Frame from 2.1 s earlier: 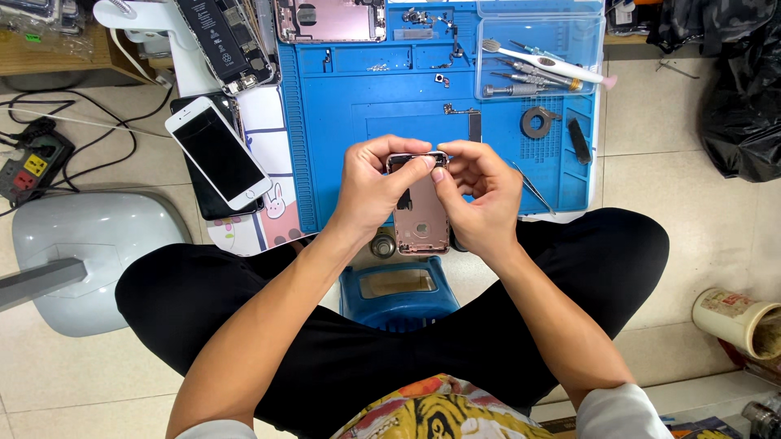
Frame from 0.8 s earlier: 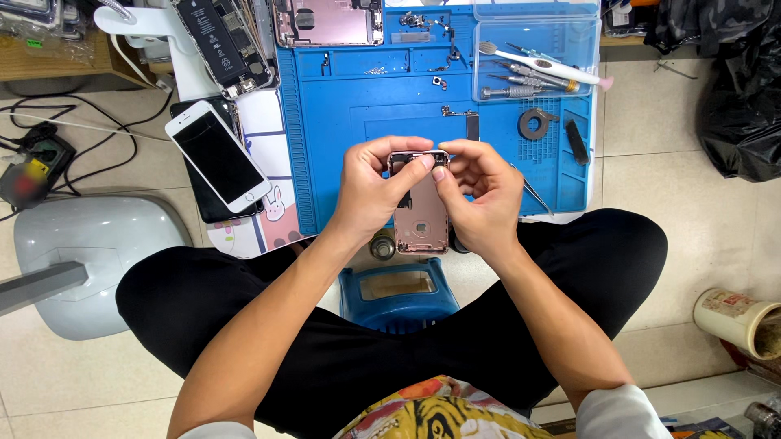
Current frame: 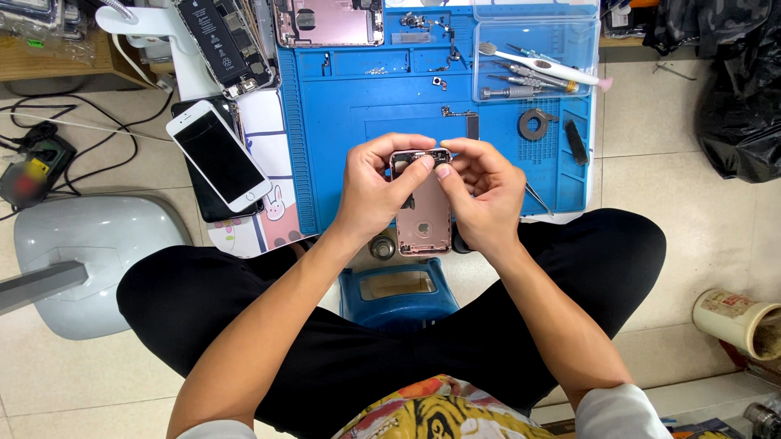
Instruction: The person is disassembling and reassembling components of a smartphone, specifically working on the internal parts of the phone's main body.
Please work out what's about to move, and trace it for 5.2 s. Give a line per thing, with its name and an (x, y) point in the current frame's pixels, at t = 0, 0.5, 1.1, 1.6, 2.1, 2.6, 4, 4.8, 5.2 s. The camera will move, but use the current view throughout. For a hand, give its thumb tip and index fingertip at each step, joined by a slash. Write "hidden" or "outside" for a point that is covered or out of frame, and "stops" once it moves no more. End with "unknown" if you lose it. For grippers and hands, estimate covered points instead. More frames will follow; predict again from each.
rose gold phone housing: (422, 204) (424, 202) (420, 193) (409, 193) (410, 194) (406, 192) (394, 147) (384, 148) (380, 164)
left hand: (430, 160)/(431, 141) (431, 164)/(432, 135) (434, 161)/(426, 132) (430, 166)/(432, 139) (434, 167)/(435, 139) (428, 163)/(428, 141) (397, 179)/(414, 139) (383, 175)/(398, 149) (392, 150)/(404, 148)
right hand: (444, 166)/(446, 145) (445, 162)/(448, 140) (450, 156)/(455, 140) (445, 168)/(444, 145) (445, 169)/(445, 146) (445, 168)/(445, 147) (438, 152)/(436, 133) (435, 149)/(433, 138) (431, 150)/(428, 144)

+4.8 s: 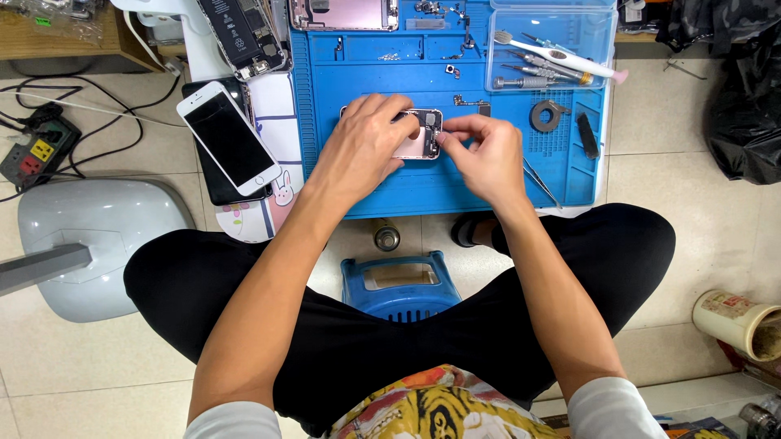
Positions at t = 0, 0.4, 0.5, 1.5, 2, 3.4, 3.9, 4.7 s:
rose gold phone housing: (394, 134) (390, 150) (389, 151) (390, 142) stops
left hand: (393, 161)/(410, 135) (402, 136)/(415, 134) (398, 142)/(411, 131) (400, 163)/(417, 140) (401, 158)/(409, 141) (385, 163)/(380, 160) (412, 177)/(409, 151) (411, 179)/(420, 144)
right hand: (445, 136)/(444, 125) (441, 138)/(439, 132) (443, 134)/(439, 129) (582, 148)/(594, 132) (581, 139)/(576, 136) (558, 69)/(565, 43) (554, 74)/(567, 53) (560, 75)/(566, 52)

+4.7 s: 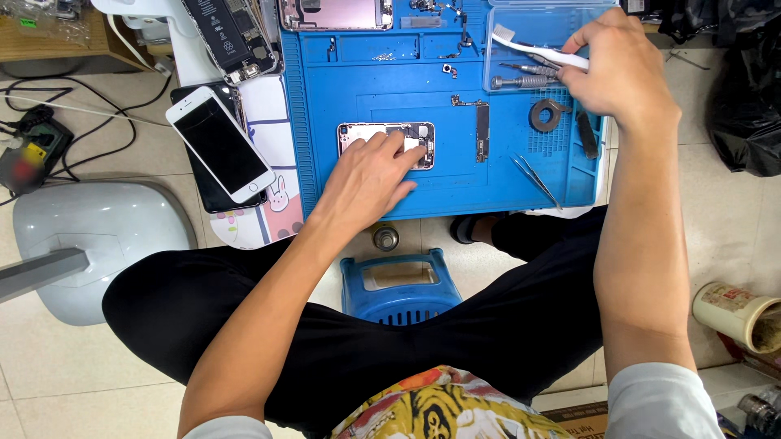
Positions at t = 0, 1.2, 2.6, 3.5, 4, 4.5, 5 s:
light blue precision screwdriver: hidden (567, 21) (537, 113) (512, 132) (516, 132) (512, 134) (506, 136)
left hand: (410, 184)/(419, 148) (392, 159)/(397, 131) (361, 179)/(354, 181) (361, 176)/(359, 188) (354, 172)/(352, 176) (334, 173)/(335, 182) (341, 177)/(354, 194)
right hand: (562, 74)/(570, 49) (548, 56)/(571, 35) (558, 100)/(542, 105) (539, 105)/(514, 119) (544, 102)/(519, 119) (535, 106)/(515, 120) (527, 107)/(507, 123)

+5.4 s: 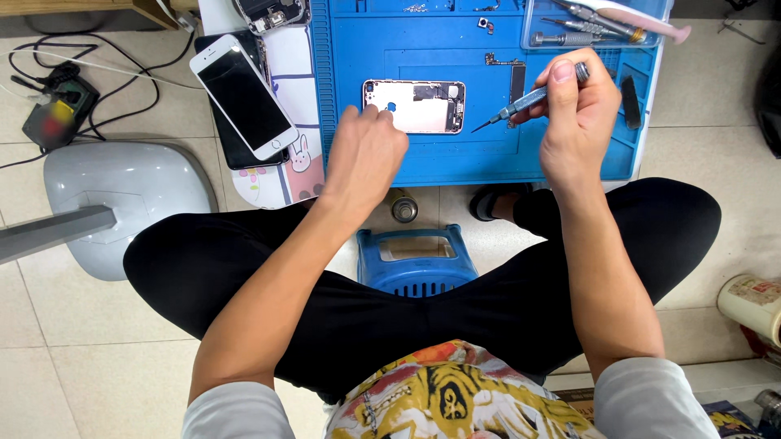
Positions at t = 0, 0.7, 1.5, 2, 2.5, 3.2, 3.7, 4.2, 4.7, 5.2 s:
light blue precision screwdriver: (536, 96) (533, 97) (420, 141) (459, 111) (489, 93) (569, 91) (549, 109) (546, 110) stops
left hand: (368, 151)/(381, 164) (374, 151)/(382, 152) (365, 133)/(369, 136) (389, 134)/(394, 130) (426, 111)/(436, 100) (447, 113)/(459, 107) (465, 120)/(475, 112) (467, 122)/(477, 115) (468, 121)/(476, 116) (465, 126)/(471, 101)
right hand: (561, 62)/(539, 82) (555, 65)/(536, 85) (416, 132)/(412, 137) (485, 86)/(461, 101) (509, 76)/(494, 85) (581, 80)/(556, 81) (517, 105)/(518, 105) (515, 103)/(517, 106) (514, 104)/(518, 107) (514, 99)/(516, 100)

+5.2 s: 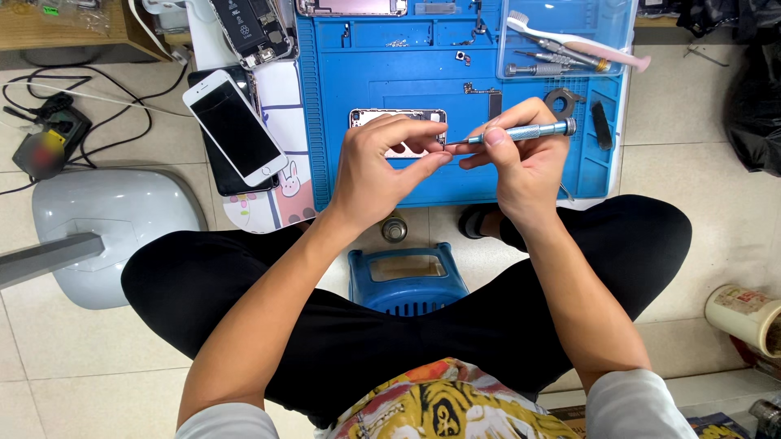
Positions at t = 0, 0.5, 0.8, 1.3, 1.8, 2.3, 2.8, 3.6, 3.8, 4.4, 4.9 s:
light blue precision screwdriver: (515, 134) (483, 141) (470, 140) (468, 139) (466, 140) (460, 141) (459, 142) (453, 149) (456, 146) (450, 147) (451, 151)
left hand: (446, 153)/(450, 130) (406, 172)/(413, 162) (410, 171)/(414, 157) (411, 167)/(415, 156) (411, 173)/(419, 151) (410, 173)/(416, 152) (411, 172)/(416, 152) (414, 165)/(422, 147) stops
right hand: (489, 128)/(493, 129) (452, 141)/(461, 139) (443, 144)/(451, 143) (442, 144)/(450, 145) (439, 145)/(447, 144) (439, 147)/(445, 145) (437, 148)/(443, 145) (432, 150)/(434, 148) (437, 154)/(436, 145) (440, 150)/(444, 142) (440, 151)/(453, 150)

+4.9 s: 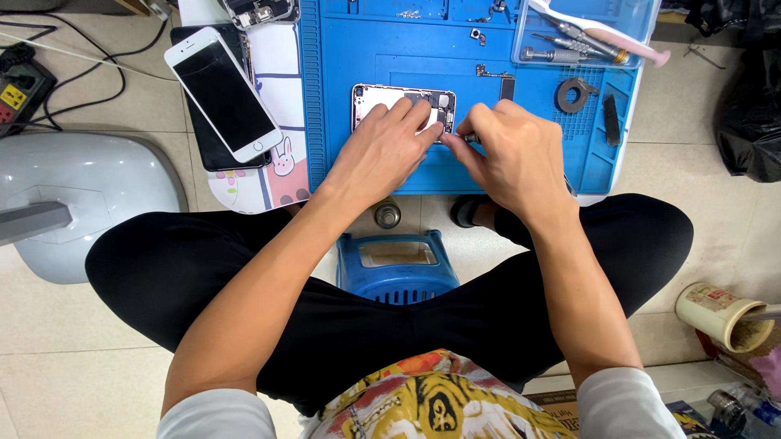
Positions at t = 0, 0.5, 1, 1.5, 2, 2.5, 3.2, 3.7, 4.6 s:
right hand: (454, 136)/(469, 136) (450, 123)/(452, 128) (448, 131)/(452, 125) (446, 124)/(458, 136) (446, 123)/(449, 121) (451, 129)/(455, 131) (449, 133)/(455, 133) (455, 130)/(461, 137) (456, 131)/(457, 136)

